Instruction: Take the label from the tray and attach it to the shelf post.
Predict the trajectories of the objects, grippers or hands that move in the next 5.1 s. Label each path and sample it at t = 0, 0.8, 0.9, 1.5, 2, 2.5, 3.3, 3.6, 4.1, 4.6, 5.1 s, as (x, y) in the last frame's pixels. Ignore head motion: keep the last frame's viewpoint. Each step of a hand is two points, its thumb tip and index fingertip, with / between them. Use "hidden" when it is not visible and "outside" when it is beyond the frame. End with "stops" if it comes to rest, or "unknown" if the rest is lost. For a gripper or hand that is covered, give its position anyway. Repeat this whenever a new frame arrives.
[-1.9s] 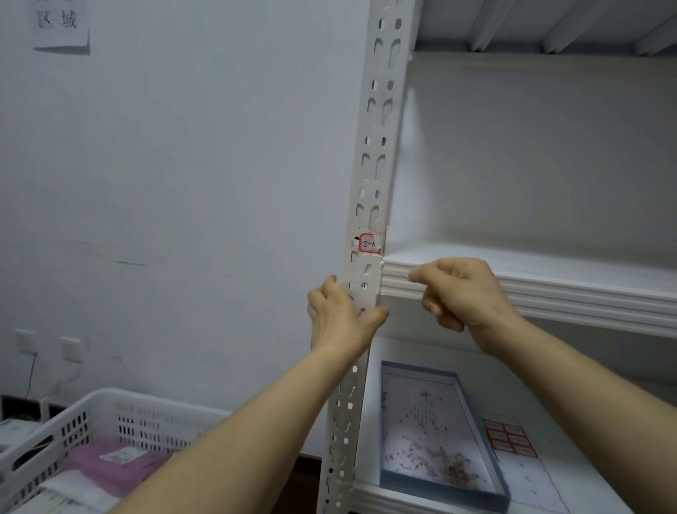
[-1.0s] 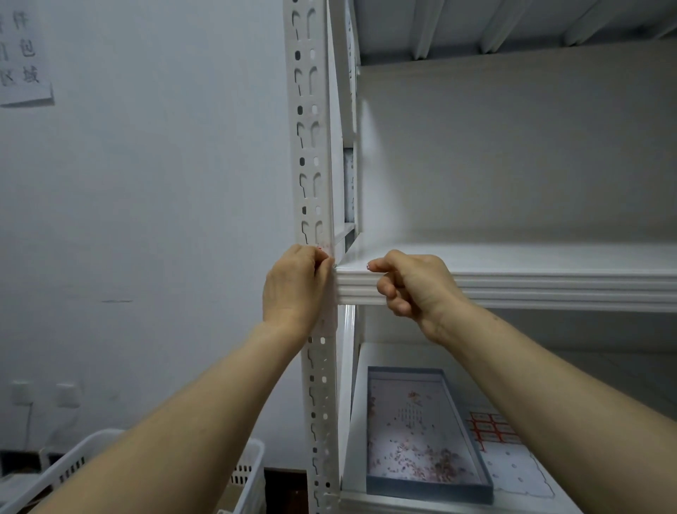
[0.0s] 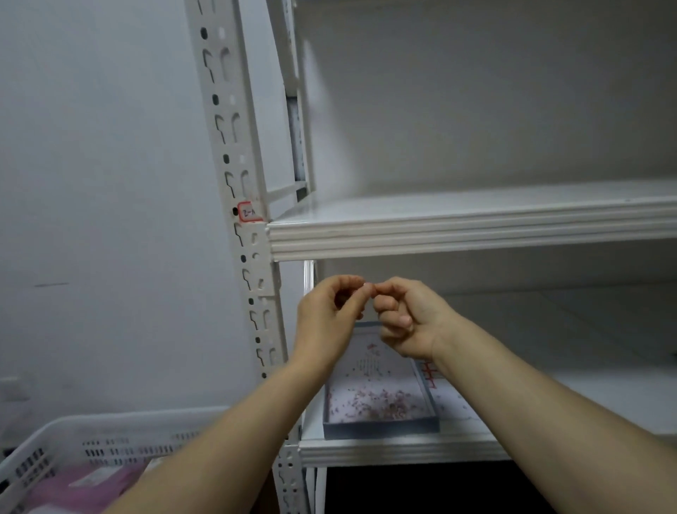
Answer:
small torn label scrap: (369, 285) (374, 318) (374, 321) (376, 339) (374, 343) hidden hidden hidden hidden hidden hidden
left hand: (367, 286)/(364, 280) (357, 305)/(365, 320) (354, 311)/(359, 326) (378, 338)/(366, 344) (371, 342)/(366, 350) (365, 319)/(351, 334) (281, 248)/(260, 224) (281, 247)/(259, 233) stops
right hand: (374, 290)/(373, 293) (387, 311)/(383, 310) (391, 314)/(387, 313) (371, 331)/(383, 332) (385, 339)/(387, 341) (378, 315)/(371, 315) (245, 203)/(272, 176) (243, 205)/(242, 205) (242, 201)/(239, 205) (242, 201)/(239, 202) (238, 207)/(238, 206)

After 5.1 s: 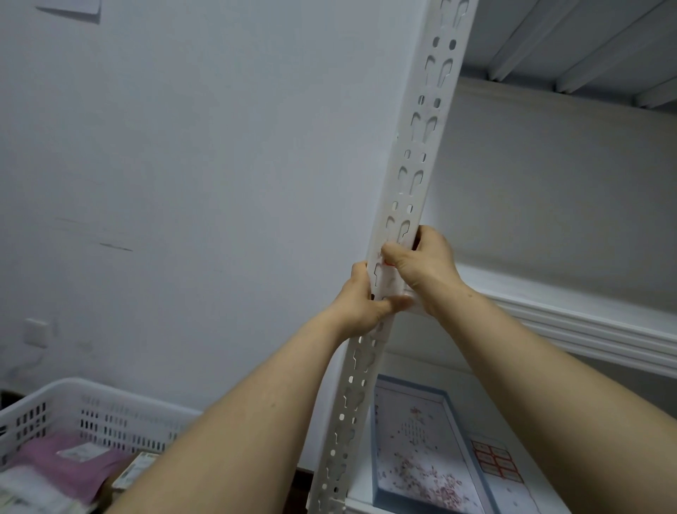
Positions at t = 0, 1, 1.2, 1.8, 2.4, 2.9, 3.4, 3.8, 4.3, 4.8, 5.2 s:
small torn label scrap: hidden hidden hidden hidden hidden hidden hidden hidden (380, 254) (446, 340) (458, 367)
left hand: (410, 294)/(378, 274) (411, 294)/(379, 275) (410, 296)/(381, 268) (400, 274)/(371, 252) (390, 249)/(386, 250) (391, 247)/(379, 250) (392, 255)/(380, 249) (386, 246)/(377, 246) (374, 249)/(369, 255) (436, 338)/(453, 346) (446, 367)/(466, 377)
right hand: (386, 250)/(386, 249) (387, 250)/(388, 248) (396, 249)/(391, 247) (411, 237)/(399, 239) (402, 238)/(399, 244) (399, 236)/(398, 245) (398, 237)/(393, 242) (397, 237)/(394, 242) (400, 240)/(389, 244) (450, 346)/(451, 327) (461, 370)/(460, 362)

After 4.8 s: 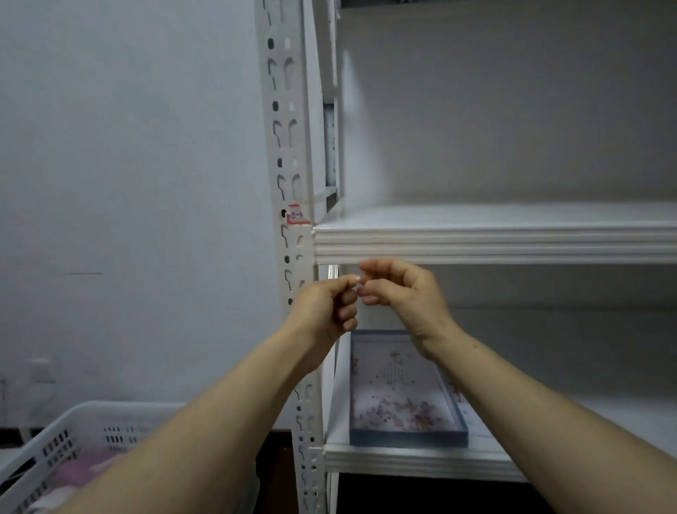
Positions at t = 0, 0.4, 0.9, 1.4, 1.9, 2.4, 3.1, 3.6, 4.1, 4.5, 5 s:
small torn label scrap: (359, 282) (387, 304) (391, 304) hidden hidden hidden hidden hidden hidden hidden hidden
left hand: (351, 282)/(363, 285) (379, 307)/(394, 311) (380, 311)/(395, 307) (373, 315)/(390, 313) (376, 323)/(368, 320) (378, 318)/(382, 319) (288, 204)/(253, 192) (295, 207)/(303, 210) (289, 211)/(292, 210) (298, 207)/(297, 209) (300, 208)/(302, 210)
right hand: (364, 286)/(359, 269) (388, 306)/(387, 299) (395, 298)/(392, 298) (402, 307)/(401, 313) (402, 317)/(412, 345) (415, 323)/(405, 320) (327, 196)/(317, 194) (295, 169)/(288, 180) (292, 177)/(288, 184) stops

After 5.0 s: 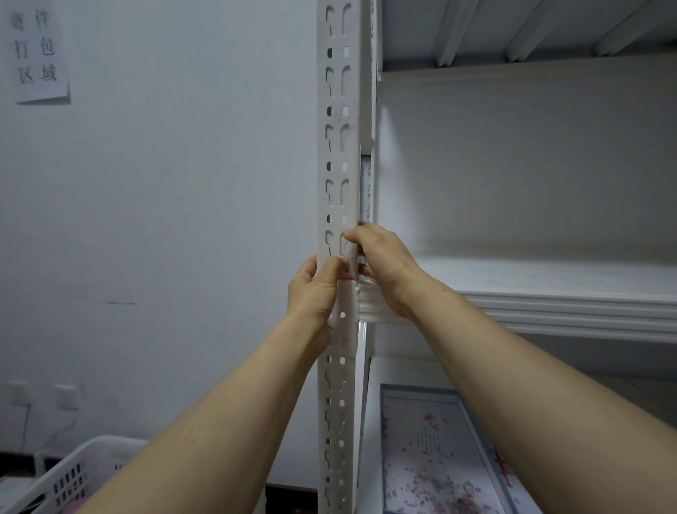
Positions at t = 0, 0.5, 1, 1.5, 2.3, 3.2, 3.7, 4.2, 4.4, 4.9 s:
left hand: (346, 263)/(349, 266) (349, 263)/(350, 267) (345, 261)/(347, 266) (342, 265)/(345, 268) (350, 263)/(349, 266) (342, 268)/(338, 256) (336, 255)/(332, 256) (330, 245)/(328, 257) (331, 247)/(332, 256) (314, 256)/(315, 256)
right hand: (341, 234)/(331, 240) (343, 236)/(331, 242) (343, 236)/(333, 240) (343, 237)/(333, 239) (345, 239)/(334, 241) (346, 238)/(338, 244) (349, 244)/(334, 242) (349, 244)/(341, 245) stops

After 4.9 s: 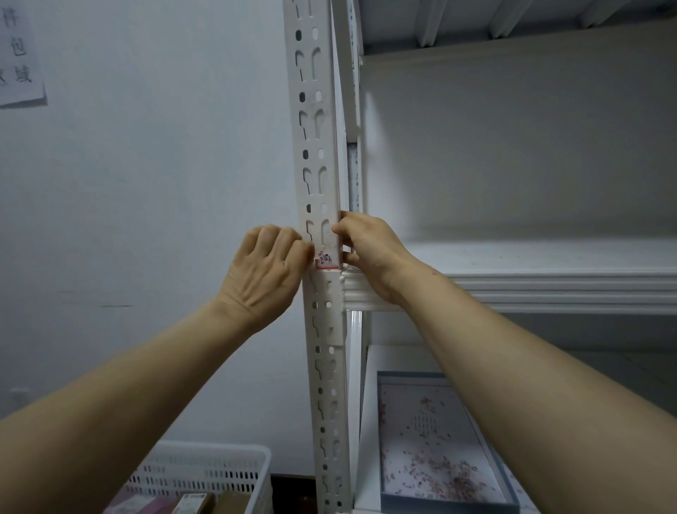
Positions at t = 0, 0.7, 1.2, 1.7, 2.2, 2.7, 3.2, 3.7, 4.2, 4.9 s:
left hand: (297, 246)/(297, 247) (308, 242)/(308, 243) (299, 241)/(298, 244) (316, 244)/(307, 241) (314, 243)/(310, 248) (307, 247)/(307, 250) (327, 253)/(311, 247) (318, 245)/(303, 251) (295, 253)/(286, 253) (305, 244)/(298, 251)

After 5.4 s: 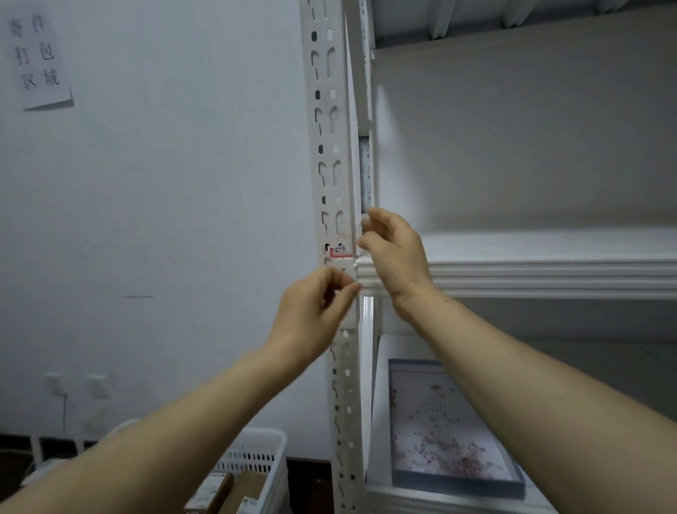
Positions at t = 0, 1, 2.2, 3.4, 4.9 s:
small torn label scrap: (357, 284) (434, 343) (435, 363) hidden hidden
left hand: (355, 286)/(353, 295) (431, 340)/(441, 345) (422, 355)/(423, 353) (424, 350)/(424, 353) (364, 288)/(315, 239)
right hand: (364, 238)/(364, 210) (440, 339)/(438, 337) (440, 365)/(442, 372) (450, 392)/(449, 384) (368, 253)/(355, 250)

